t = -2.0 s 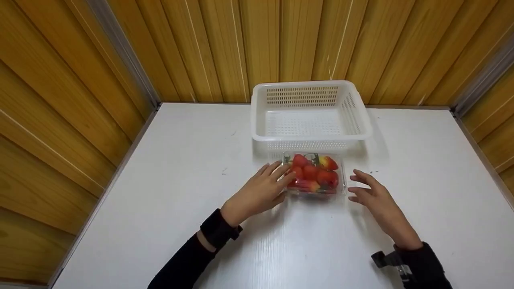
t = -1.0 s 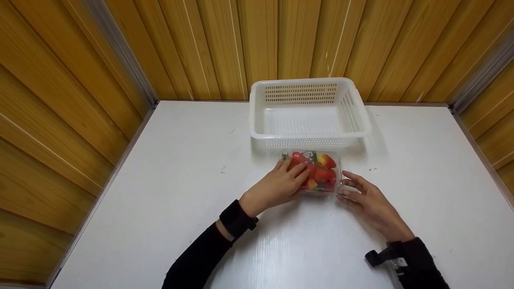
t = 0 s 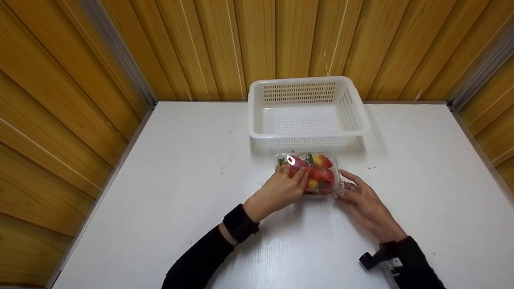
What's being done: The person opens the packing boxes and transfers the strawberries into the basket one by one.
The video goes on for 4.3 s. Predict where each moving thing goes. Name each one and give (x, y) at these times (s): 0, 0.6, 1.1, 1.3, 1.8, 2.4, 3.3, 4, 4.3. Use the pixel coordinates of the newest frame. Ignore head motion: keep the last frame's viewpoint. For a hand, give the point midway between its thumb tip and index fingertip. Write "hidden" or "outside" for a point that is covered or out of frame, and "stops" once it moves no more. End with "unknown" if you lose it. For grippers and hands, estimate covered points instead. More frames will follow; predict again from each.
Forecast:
clear plastic clamshell fruit box: (309, 174) (310, 175) (310, 179) (308, 183) (307, 191) (302, 183) (298, 179) stops
left hand: (308, 181) (304, 179) (305, 179) (307, 171) (297, 159) (266, 174) (250, 178) (254, 129) (260, 130)
right hand: (345, 185) (344, 184) (343, 192) (342, 200) (352, 187) (346, 165) (350, 162) (350, 165) (352, 171)

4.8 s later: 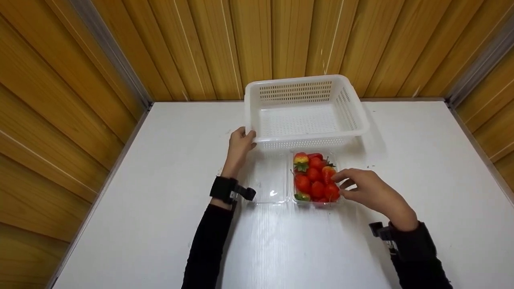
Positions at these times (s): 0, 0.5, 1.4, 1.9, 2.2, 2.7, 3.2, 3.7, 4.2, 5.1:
small red fruit with thin stem: (332, 191) (335, 187) (335, 186) (335, 183) (334, 178) (332, 168) (334, 160) (337, 143) (342, 122) (339, 124)
right hand: (341, 190) (341, 188) (337, 190) (337, 186) (336, 181) (335, 173) (337, 162) (340, 145) (345, 124) (342, 125)

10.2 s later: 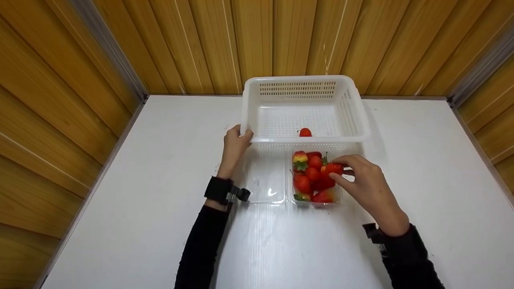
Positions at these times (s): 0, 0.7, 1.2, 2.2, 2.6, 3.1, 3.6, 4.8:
small red fruit with thin stem: (334, 169) (345, 148) (350, 133) (343, 130) (340, 129) (336, 129) (335, 130) (315, 130)
right hand: (336, 173) (347, 151) (353, 135) (345, 131) (340, 130) (337, 134) (336, 135) (333, 136)

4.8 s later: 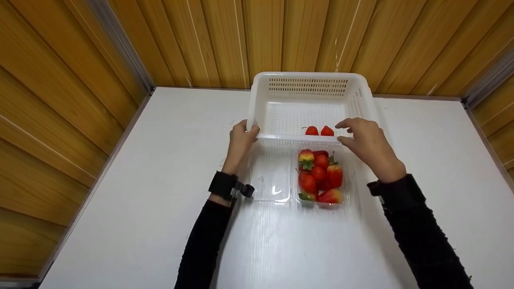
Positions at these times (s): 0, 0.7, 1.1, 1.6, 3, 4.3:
small red fruit with thin stem: (308, 182) (308, 182) (307, 184) (308, 180) (340, 162) (360, 128)
right hand: (342, 136) (315, 182) (308, 189) (313, 184) (341, 166) (362, 128)

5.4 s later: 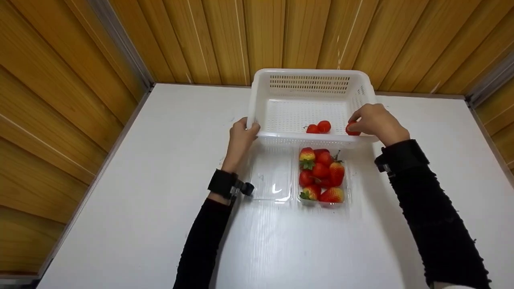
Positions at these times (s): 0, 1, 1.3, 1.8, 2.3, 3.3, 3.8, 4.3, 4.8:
right hand: (354, 131) (353, 138) (351, 137) (348, 126) (331, 153) (318, 177) (320, 178) (328, 175) (330, 174)

